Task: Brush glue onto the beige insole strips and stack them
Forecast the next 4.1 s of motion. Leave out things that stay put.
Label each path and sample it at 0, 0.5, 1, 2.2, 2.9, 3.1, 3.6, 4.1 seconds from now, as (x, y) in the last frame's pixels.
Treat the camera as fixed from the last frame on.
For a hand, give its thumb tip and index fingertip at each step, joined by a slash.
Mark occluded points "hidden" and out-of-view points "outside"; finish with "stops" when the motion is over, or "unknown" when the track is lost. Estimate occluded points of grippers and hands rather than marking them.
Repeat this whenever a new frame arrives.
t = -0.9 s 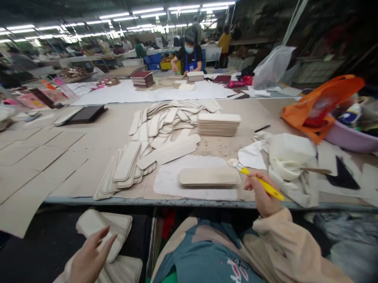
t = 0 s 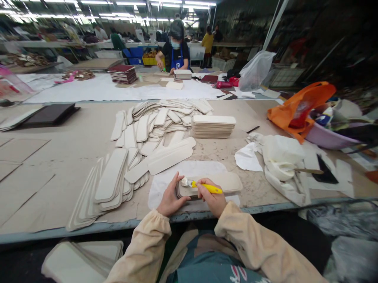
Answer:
yellow-handled glue brush: (204, 186) (224, 186) (254, 183) (240, 191) (255, 191) (268, 193) (282, 196) (280, 196)
left hand: (188, 197)/(178, 172) (187, 195)/(176, 172) (187, 194)/(176, 171) (188, 195)/(177, 172) (187, 194)/(178, 172) (189, 199)/(181, 175) (164, 165)/(163, 161) (162, 163)/(161, 165)
right hand: (199, 185)/(197, 189) (219, 183)/(217, 187) (249, 180)/(247, 184) (234, 188)/(233, 192) (251, 188)/(248, 192) (258, 188)/(256, 189) (273, 192)/(270, 189) (271, 191)/(268, 188)

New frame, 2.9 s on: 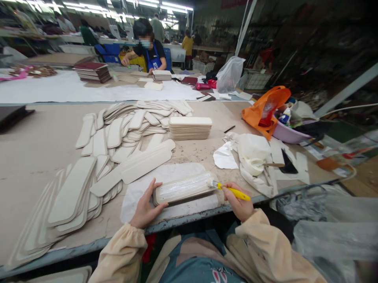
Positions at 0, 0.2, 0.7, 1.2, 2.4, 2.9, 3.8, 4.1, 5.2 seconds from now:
yellow-handled glue brush: (230, 190) (241, 191) (253, 193) (252, 193) (227, 176) (218, 175) (186, 191) (212, 183) (227, 155)
beige insole strip: (147, 165) (147, 165) (150, 160) (146, 171) (193, 186) (188, 185) (190, 187) (187, 187) (192, 180)
left hand: (166, 201)/(156, 179) (168, 206)/(159, 181) (142, 171)/(141, 167) (139, 170)/(138, 172) (166, 192)/(159, 186) (164, 189)/(159, 184) (166, 188)/(162, 185) (166, 188)/(162, 186) (184, 184)/(184, 183)
right hand: (226, 188)/(224, 192) (232, 188)/(231, 189) (245, 190)/(243, 187) (244, 189)/(241, 187) (214, 178)/(223, 177) (209, 178)/(216, 176) (178, 205)/(181, 196) (204, 189)/(207, 184) (213, 161)/(223, 155)

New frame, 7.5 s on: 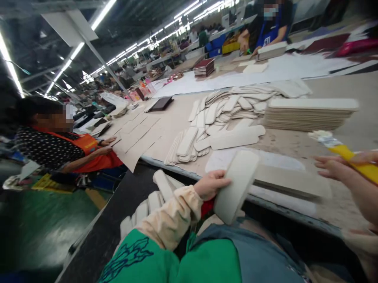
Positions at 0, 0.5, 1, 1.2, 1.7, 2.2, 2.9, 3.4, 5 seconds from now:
yellow-handled glue brush: hidden hidden outside (329, 192) (273, 169) (283, 171) (357, 188) (268, 172) outside
beige insole strip: (236, 186) (149, 215) hidden hidden hidden hidden hidden hidden hidden
left hand: (233, 181)/(234, 178) (151, 205)/(152, 202) unknown

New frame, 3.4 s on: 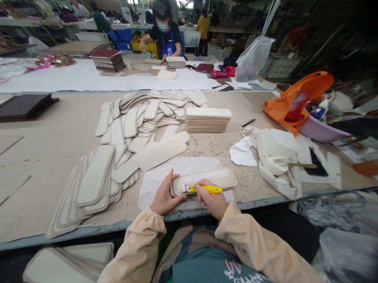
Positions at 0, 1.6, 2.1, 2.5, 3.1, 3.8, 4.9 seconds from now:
yellow-handled glue brush: (202, 189) (301, 191) (298, 196) (299, 193) (262, 196) (238, 172) (213, 183)
beige insole strip: (163, 155) (163, 155) (163, 152) (163, 149) (219, 212) (205, 179) (200, 182)
left hand: (184, 196)/(172, 169) (155, 164)/(149, 155) (153, 161)/(152, 159) (152, 161)/(148, 161) (198, 223)/(195, 212) (180, 181)/(174, 173) (182, 180)/(176, 177)
right hand: (197, 185)/(196, 192) (288, 181)/(281, 179) (286, 187)/(280, 185) (290, 189)/(285, 183) (247, 199)/(257, 197) (229, 174)/(234, 172) (205, 194)/(208, 186)

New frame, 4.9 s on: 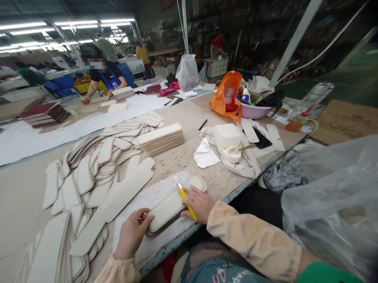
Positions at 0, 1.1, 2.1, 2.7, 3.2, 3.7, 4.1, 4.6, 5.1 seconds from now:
yellow-handled glue brush: (185, 200) (203, 177) (225, 152) (244, 143) (241, 143) (235, 147) (228, 146) (221, 159) (217, 163)
beige insole strip: (172, 206) (176, 202) (192, 200) (214, 200) (214, 194) (210, 198) (195, 188) (152, 132) (160, 131)
left hand: (153, 214)/(149, 212) (153, 217)/(150, 216) (177, 227)/(175, 219) (208, 235)/(198, 232) (213, 229)/(215, 222) (210, 226)/(214, 220) (195, 187)/(197, 189) (155, 128)/(156, 128) (161, 123)/(160, 122)
right hand: (182, 216)/(182, 206) (198, 186)/(199, 179) (211, 159)/(219, 154) (230, 150)/(238, 145) (225, 155)/(235, 145) (218, 156)/(228, 148) (217, 150)/(223, 146) (214, 160)/(217, 162) (211, 165)/(213, 164)

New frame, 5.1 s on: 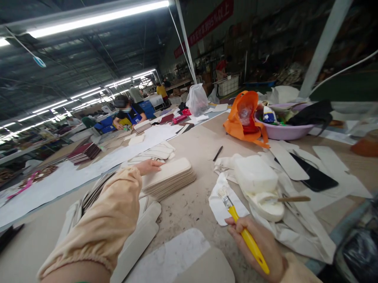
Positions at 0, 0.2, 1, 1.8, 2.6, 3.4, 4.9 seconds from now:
yellow-handled glue brush: (245, 233) (244, 232) (247, 246) outside (231, 271) outside outside
left hand: (164, 165)/(164, 163) (164, 171)/(164, 167) outside outside outside outside outside
right hand: (235, 234)/(238, 235) (233, 234)/(236, 236) (238, 241)/(232, 238) outside (221, 266)/(226, 271) outside outside

